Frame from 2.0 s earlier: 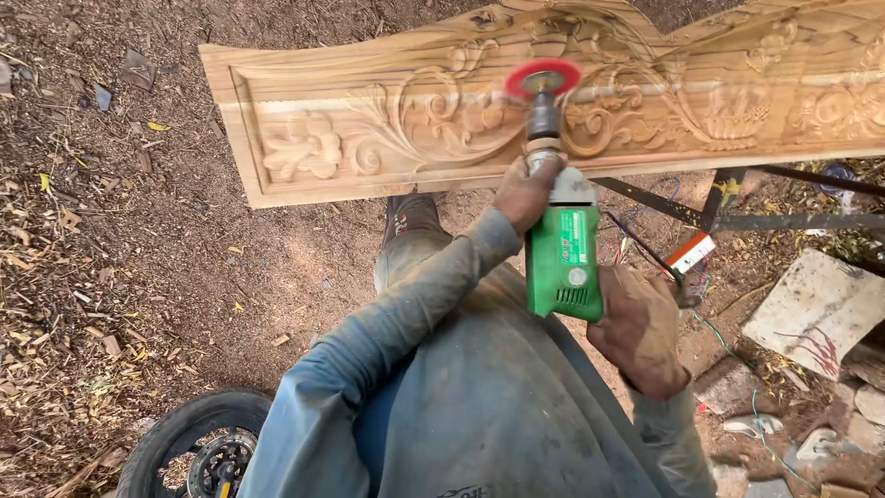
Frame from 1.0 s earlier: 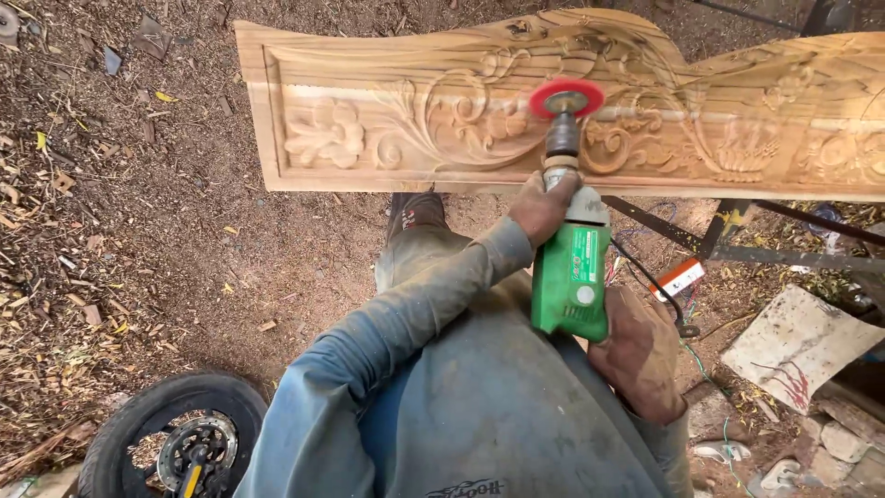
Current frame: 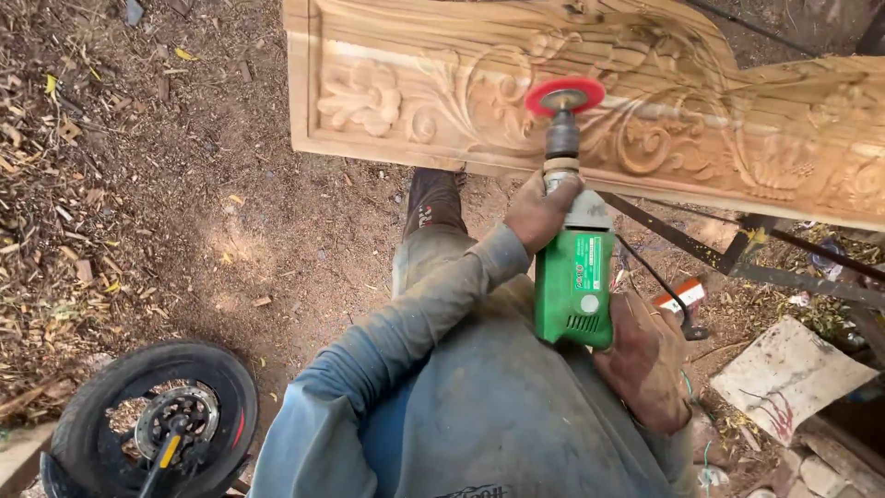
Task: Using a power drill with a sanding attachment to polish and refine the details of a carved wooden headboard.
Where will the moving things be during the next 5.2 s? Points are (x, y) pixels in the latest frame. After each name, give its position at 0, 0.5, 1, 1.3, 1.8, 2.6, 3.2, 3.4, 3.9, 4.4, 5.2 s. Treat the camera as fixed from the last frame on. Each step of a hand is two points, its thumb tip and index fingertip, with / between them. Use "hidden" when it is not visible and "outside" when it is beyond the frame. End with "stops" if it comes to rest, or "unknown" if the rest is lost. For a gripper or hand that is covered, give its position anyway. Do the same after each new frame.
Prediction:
green power drill with red sanding wheel: (575, 243) (579, 255) (593, 208) (593, 213) (589, 217) (569, 244) (538, 226) (557, 226) (563, 218) (548, 217) (538, 185)
left hand: (578, 179)/(565, 182) (581, 194)/(584, 198) (597, 140)/(592, 150) (589, 148)/(581, 155) (583, 152)/(566, 165) (566, 182)/(565, 188) (539, 157)/(539, 169) (565, 158)/(553, 163) (550, 158)/(546, 162) (529, 159)/(530, 169) (519, 123)/(527, 129)
right hand: (599, 338)/(608, 312) (606, 350)/(611, 323) (615, 299)/(622, 278) (621, 315)/(631, 280) (630, 314)/(624, 274) (607, 351)/(611, 317) (568, 313)/(571, 294) (579, 316)/(581, 292) (606, 302)/(605, 274) (620, 314)/(600, 262) (575, 286)/(587, 240)

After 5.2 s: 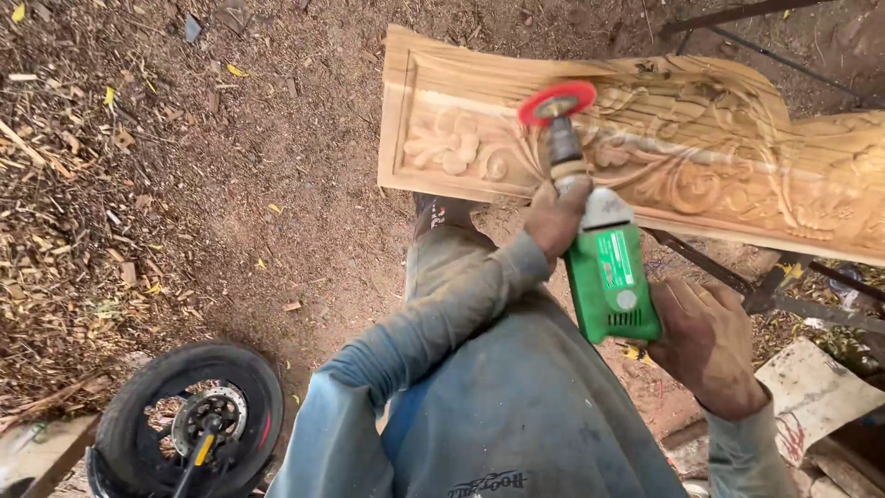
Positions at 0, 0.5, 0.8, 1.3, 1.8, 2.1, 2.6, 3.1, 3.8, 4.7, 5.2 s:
green power drill with red sanding wheel: (600, 241) (558, 232) (625, 228) (646, 212) (627, 194) (643, 192) (632, 155) (638, 149) (642, 202) (597, 260) (595, 251)
left hand: (586, 181)/(589, 185) (540, 168)/(552, 179) (615, 169)/(620, 183) (619, 148)/(621, 161) (582, 151)/(598, 151) (586, 158)/(605, 159) (570, 129)/(592, 133) (575, 133)/(596, 131) (604, 142)/(610, 156) (622, 206)/(600, 225) (601, 190)/(568, 197)
right hand: (631, 341)/(648, 300) (616, 334)/(615, 291) (664, 339)/(664, 302) (716, 291)/(704, 243) (735, 231)/(719, 209) (769, 208)/(740, 188) (762, 165)/(721, 149) (773, 130)/(739, 124) (730, 265)/(719, 245) (599, 335)/(613, 311) (629, 338)/(634, 311)

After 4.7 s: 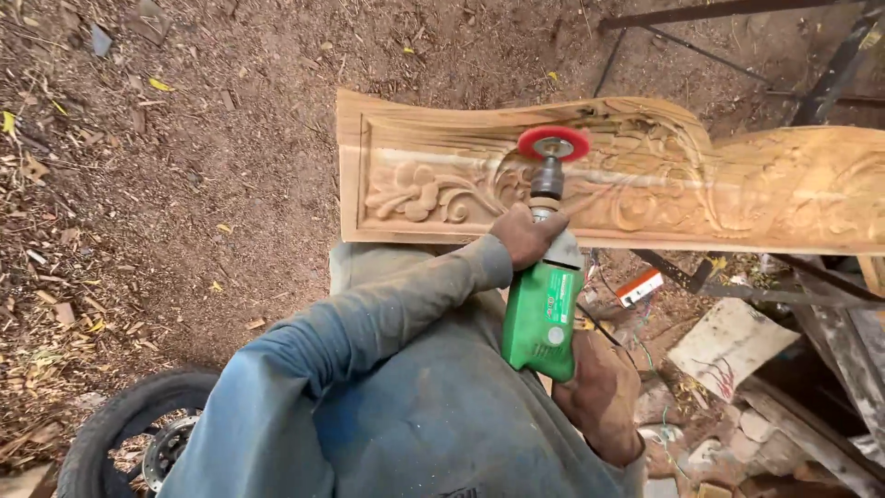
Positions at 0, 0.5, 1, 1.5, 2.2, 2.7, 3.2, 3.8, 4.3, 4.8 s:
green power drill with red sanding wheel: (548, 274) (545, 265) (517, 258) (501, 250) (557, 272) (593, 247) (631, 208) (571, 170) (574, 160) (574, 283)
left hand: (565, 220)/(547, 238) (545, 205)/(516, 212) (515, 201)/(512, 212) (485, 189)/(484, 198) (556, 212)/(550, 216) (563, 193)/(568, 201) (568, 171)/(578, 181) (512, 154)/(527, 158) (508, 150)/(531, 143) (538, 232)/(542, 240)
right hand: (556, 347)/(566, 323) (583, 348)/(584, 323) (563, 341)/(558, 317) (556, 332)/(550, 307) (591, 355)/(592, 331) (670, 302)/(650, 267) (739, 254)/(718, 215) (678, 163)/(654, 159) (683, 147)/(650, 140) (667, 337)/(637, 296)

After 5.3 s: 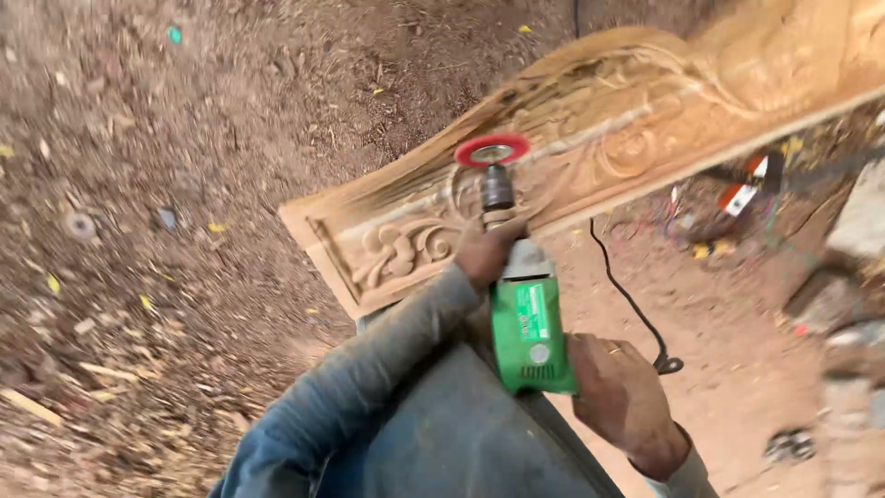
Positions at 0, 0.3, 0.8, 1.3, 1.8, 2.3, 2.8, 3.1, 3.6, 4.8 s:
green power drill with red sanding wheel: (526, 290) (551, 249) (554, 252) (546, 243) (548, 259) (531, 271) (539, 251) (557, 247) (554, 243) (528, 228)
left hand: (525, 227)/(522, 231) (556, 192)/(558, 202) (546, 196)/(544, 198) (552, 185)/(550, 192) (551, 193)/(541, 190) (528, 208)/(511, 200) (532, 188)/(522, 190) (548, 187)/(543, 194) (537, 181)/(532, 187) (549, 175)/(539, 178)
right hand: (583, 382)/(569, 345) (592, 345)/(589, 311) (602, 341)/(599, 312) (590, 333)/(583, 302) (584, 350)/(581, 301) (575, 343)/(572, 299) (591, 333)/(582, 297) (612, 330)/(599, 289) (626, 324)/(607, 281) (554, 314)/(552, 291)

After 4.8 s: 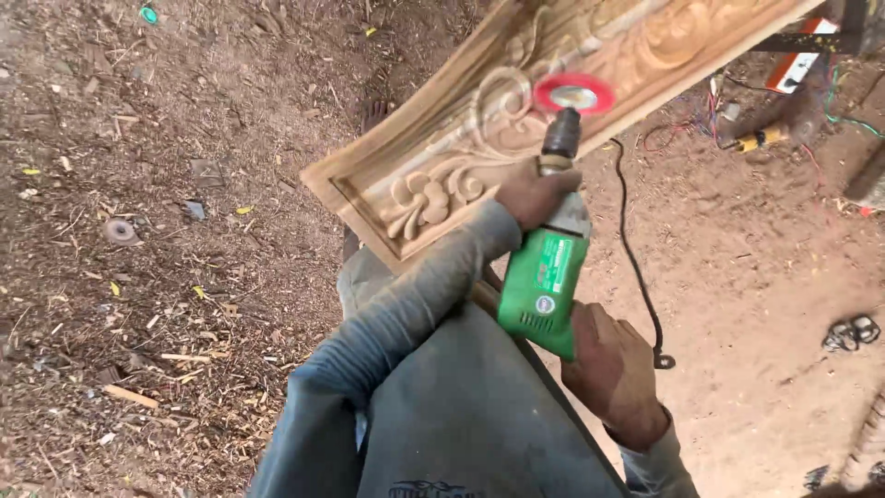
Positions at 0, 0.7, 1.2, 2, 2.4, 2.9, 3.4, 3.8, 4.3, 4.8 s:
green power drill with red sanding wheel: (552, 242) (539, 250) (564, 239) (535, 243) (546, 229) (540, 206) (550, 247) (545, 240) (522, 216) (517, 219)
left hand: (577, 178)/(569, 176) (557, 180)/(545, 178) (592, 169)/(573, 161) (554, 178)/(542, 181) (568, 171)/(561, 187) (545, 152)/(539, 171) (566, 181)/(549, 179) (550, 175)/(542, 178) (534, 138)/(513, 130) (518, 142)/(507, 142)
right hand: (574, 337)/(570, 315) (566, 326)/(568, 306) (542, 312)/(593, 270) (525, 332)/(568, 278) (563, 336)/(583, 275) (570, 331)/(601, 272) (569, 353)/(587, 278) (582, 335)/(583, 271) (554, 301)/(565, 254) (568, 307)/(568, 247)

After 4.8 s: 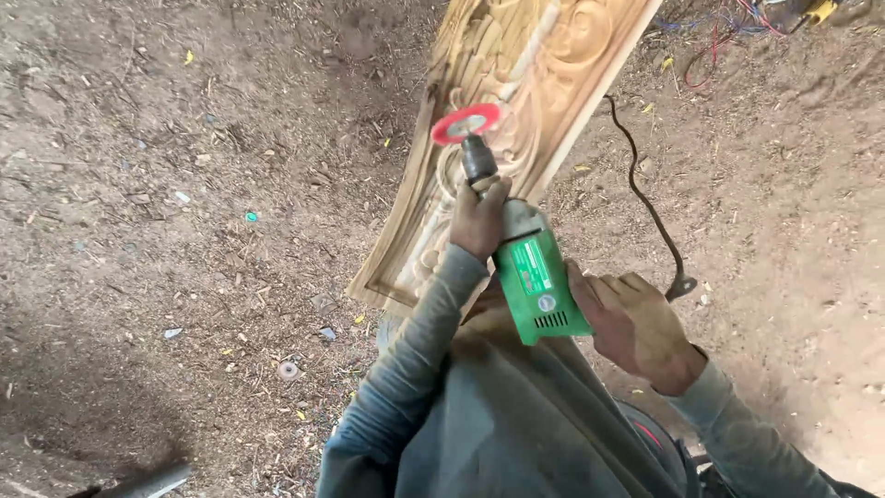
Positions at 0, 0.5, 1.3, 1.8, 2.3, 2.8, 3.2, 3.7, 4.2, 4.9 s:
green power drill with red sanding wheel: (523, 248) (528, 209) (538, 216) (548, 232) (554, 243) (555, 222) (582, 237) (556, 239) (551, 251) (514, 303)
left hand: (503, 182)/(499, 184) (505, 138)/(499, 144) (518, 155)/(524, 147) (537, 162)/(518, 169) (555, 172)/(554, 181) (545, 157)/(538, 168) (562, 174)/(555, 188) (523, 176)/(529, 180) (505, 193)/(503, 188) (472, 250)/(481, 248)
right hand: (600, 315)/(571, 260) (605, 282)/(576, 223) (609, 300)/(583, 243) (607, 323)/(590, 254) (609, 334)/(595, 276) (619, 327)/(597, 254) (663, 318)/(616, 256) (651, 301)/(587, 255) (647, 303)/(598, 270) (595, 348)/(557, 312)

